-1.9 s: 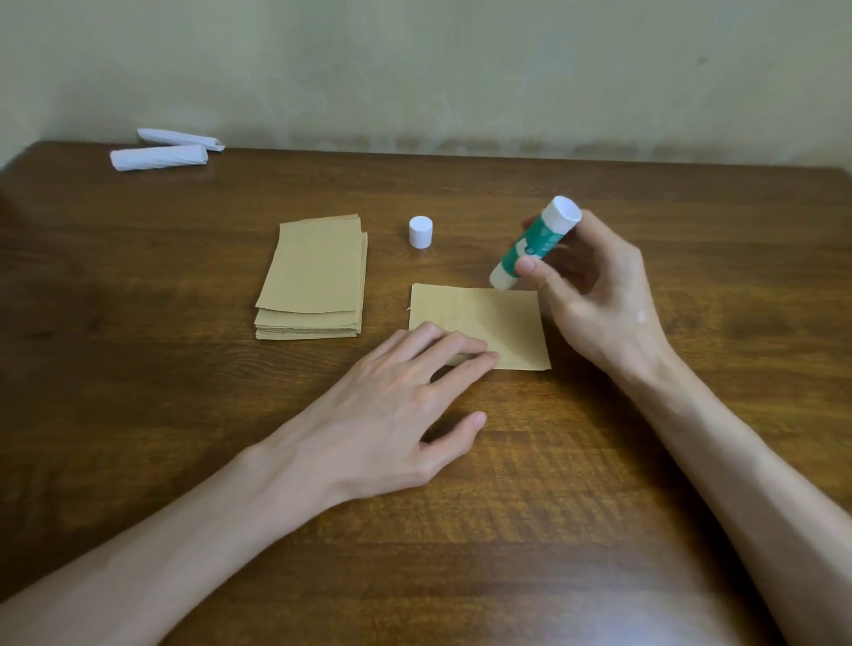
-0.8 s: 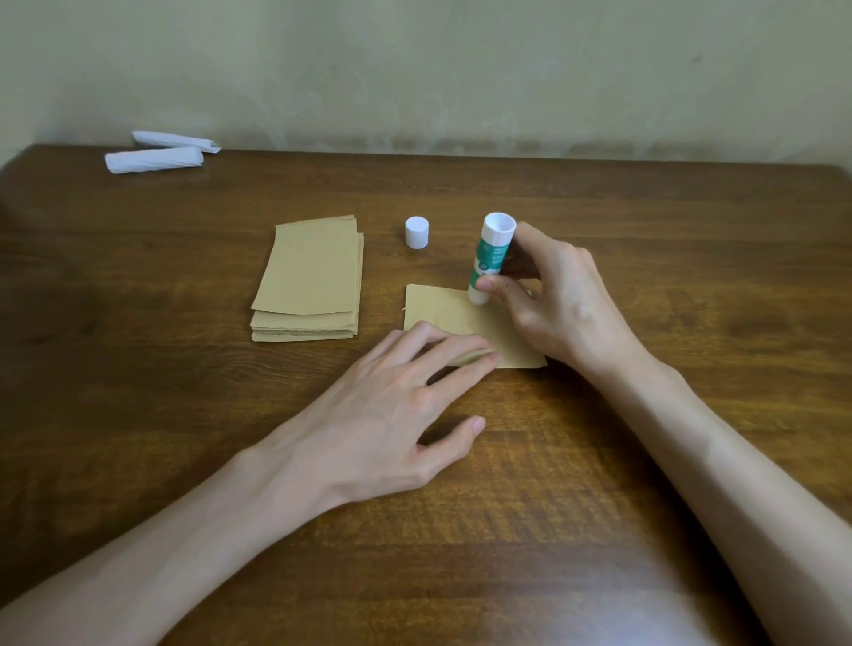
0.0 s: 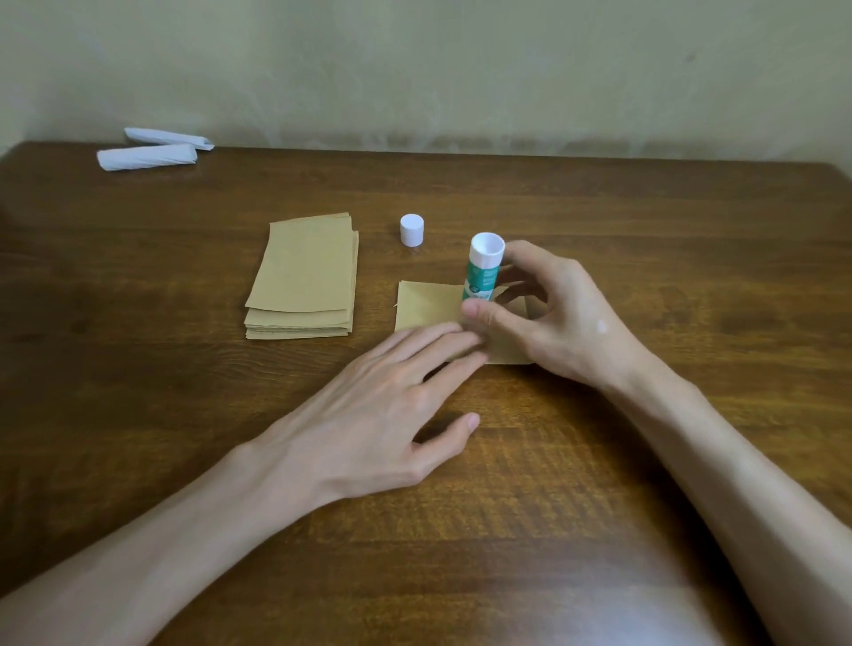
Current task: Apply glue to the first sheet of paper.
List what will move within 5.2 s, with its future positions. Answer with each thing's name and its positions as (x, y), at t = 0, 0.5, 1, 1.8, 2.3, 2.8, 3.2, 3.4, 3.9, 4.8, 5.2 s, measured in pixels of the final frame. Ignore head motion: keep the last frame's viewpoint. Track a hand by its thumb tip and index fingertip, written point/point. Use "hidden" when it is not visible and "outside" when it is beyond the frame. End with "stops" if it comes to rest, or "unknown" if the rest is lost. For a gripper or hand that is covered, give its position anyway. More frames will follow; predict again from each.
green and white glue stick: (481, 278) (494, 280) (491, 257) (494, 270) (501, 277) (498, 255) (516, 240) (520, 251) (513, 279) (517, 251) (486, 266)
right hand: (468, 300)/(472, 274) (491, 306)/(490, 276) (488, 285)/(489, 256) (478, 301)/(488, 271) (499, 305)/(492, 281) (497, 283)/(498, 259) (506, 263)/(510, 240) (501, 277)/(511, 248) (509, 308)/(501, 283) (505, 279)/(515, 252) (475, 293)/(477, 270)

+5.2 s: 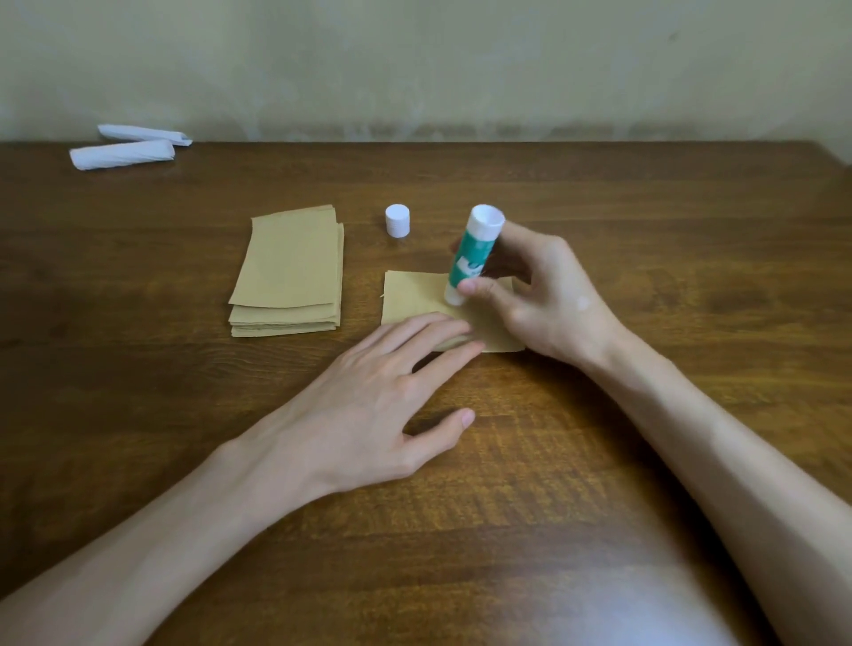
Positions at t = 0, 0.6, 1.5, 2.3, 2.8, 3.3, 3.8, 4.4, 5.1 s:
green and white glue stick: (473, 254) (453, 240) (505, 270) (513, 245) (546, 212) (511, 263) (524, 264) (520, 237) (556, 215)
single brown paper sheet: (451, 312) (451, 312) (451, 312) (451, 312) (451, 312) (451, 312) (451, 312) (451, 312) (468, 346)
left hand: (468, 407)/(477, 335) (468, 407)/(478, 337) (469, 407)/(482, 335) (470, 407)/(481, 338) (469, 407)/(481, 338) (471, 408)/(483, 337) (471, 409)/(485, 335) (470, 409)/(483, 337) (509, 357)/(506, 308)
right hand: (463, 282)/(464, 258) (450, 269)/(453, 246) (502, 294)/(496, 273) (504, 275)/(511, 244) (525, 238)/(529, 206) (497, 284)/(500, 258) (521, 283)/(511, 257) (511, 260)/(516, 228) (540, 223)/(551, 211)

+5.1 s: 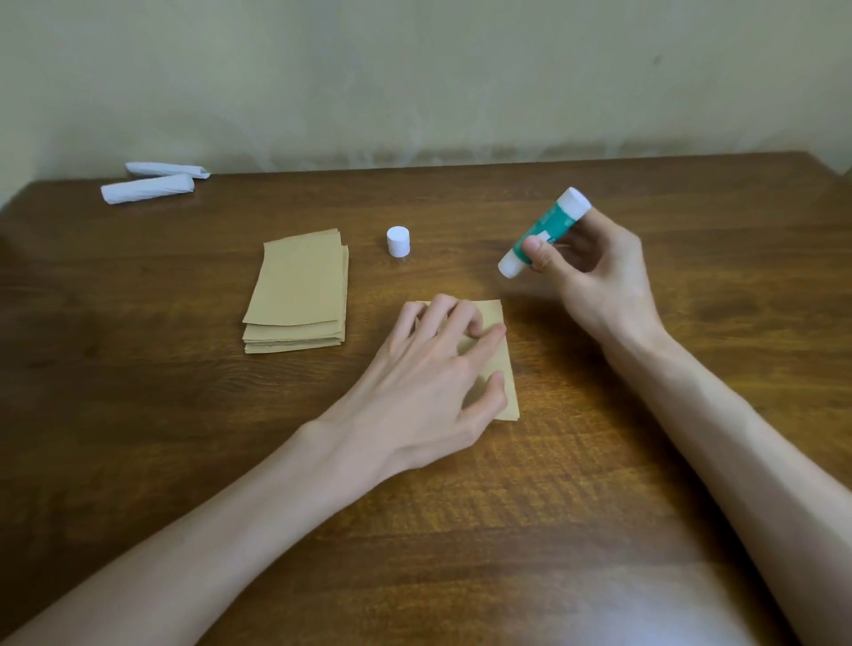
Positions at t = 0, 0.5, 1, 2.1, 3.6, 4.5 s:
green and white glue stick: (545, 232) (521, 235) (446, 263) (488, 258) (454, 271) (499, 266)
left hand: (502, 366)/(501, 320) (425, 338)/(432, 311) (440, 353)/(434, 315) (440, 356)/(424, 322) (443, 360)/(424, 305) (442, 359)/(424, 309)
right hand: (529, 239)/(540, 228) (508, 242)/(514, 224) (437, 279)/(439, 258) (479, 280)/(483, 253) (438, 292)/(453, 276) (494, 288)/(496, 260)

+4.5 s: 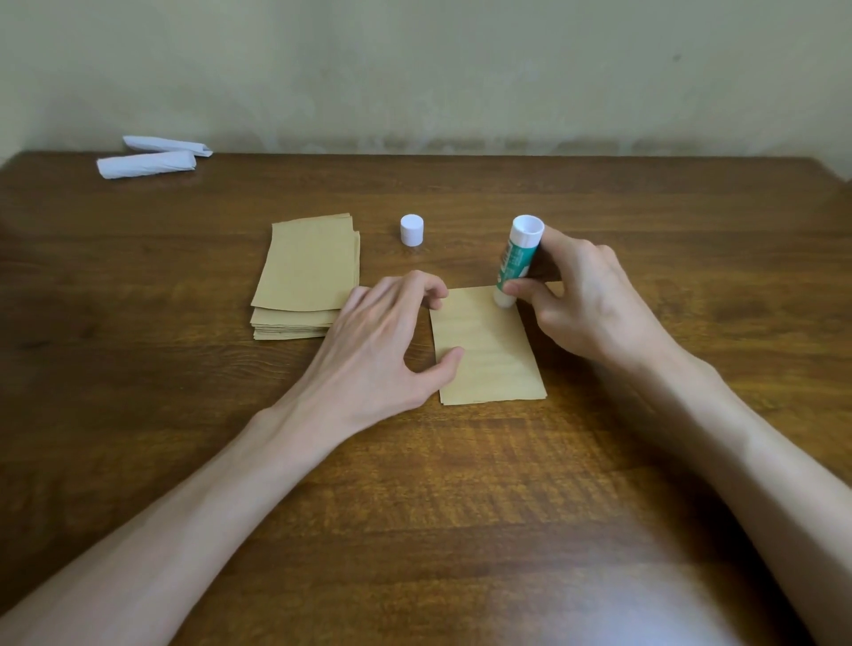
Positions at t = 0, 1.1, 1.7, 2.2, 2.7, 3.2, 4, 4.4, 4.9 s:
green and white glue stick: (518, 260) (478, 268) (499, 267) (525, 266) (496, 272) (493, 276) (527, 272) (569, 234) (494, 281)
right hand: (512, 282)/(514, 253) (458, 288)/(476, 272) (490, 291)/(505, 267) (515, 291)/(524, 258) (489, 291)/(493, 266) (487, 302)/(495, 279) (512, 297)/(525, 267) (547, 252)/(556, 231) (471, 308)/(492, 285)

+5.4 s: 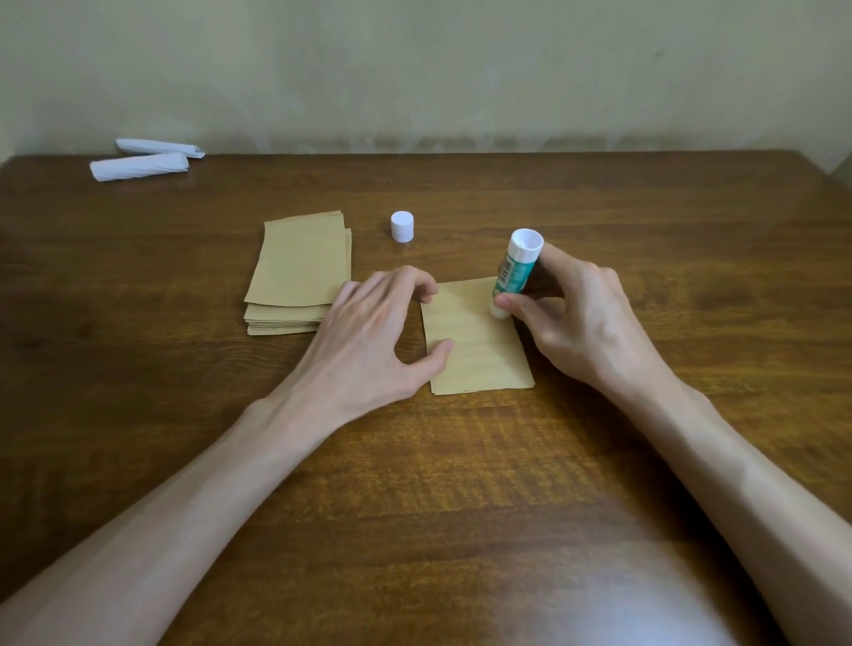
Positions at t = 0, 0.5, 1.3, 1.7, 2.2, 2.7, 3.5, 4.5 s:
green and white glue stick: (515, 273) (559, 239) (495, 279) (517, 278) (565, 235) (480, 275) (497, 275) (490, 282)
right hand: (501, 296)/(510, 270) (530, 260)/(543, 235) (482, 304)/(491, 282) (501, 303)/(510, 277) (538, 252)/(552, 224) (461, 303)/(476, 276) (480, 300)/(488, 268) (476, 307)/(480, 272)

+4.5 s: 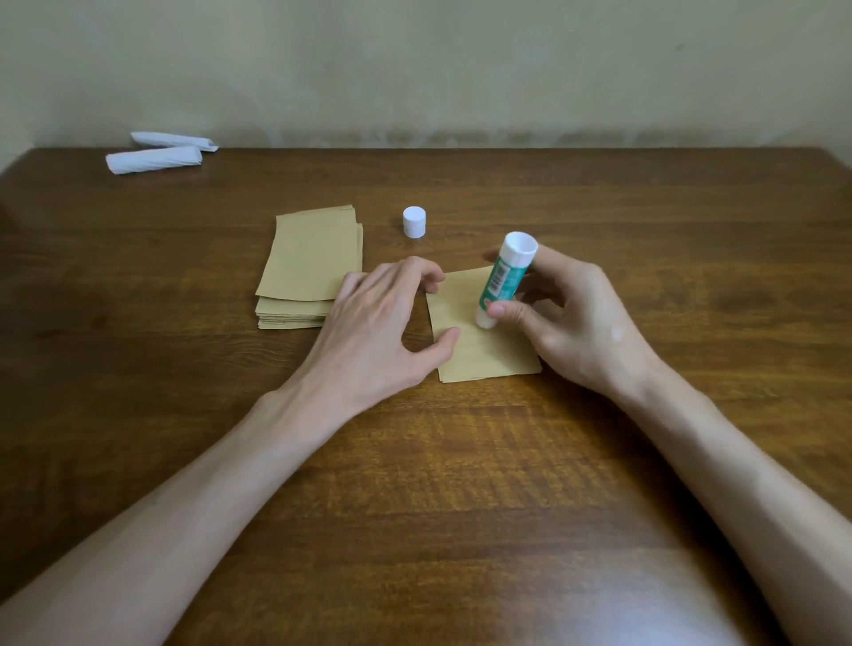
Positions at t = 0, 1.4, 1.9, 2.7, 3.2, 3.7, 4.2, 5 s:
green and white glue stick: (503, 280) (527, 280) (551, 248) (489, 284) (501, 283) (528, 278) (520, 263) (503, 289)
left hand: (455, 331)/(438, 283) (456, 332)/(438, 284) (451, 322)/(436, 280) (467, 350)/(445, 295) stops
right hand: (488, 305)/(492, 270) (512, 298)/(526, 278) (528, 266)/(538, 250) (478, 304)/(479, 276) (492, 303)/(495, 280) (516, 298)/(520, 272) (504, 280)/(511, 262) (494, 312)/(492, 294)

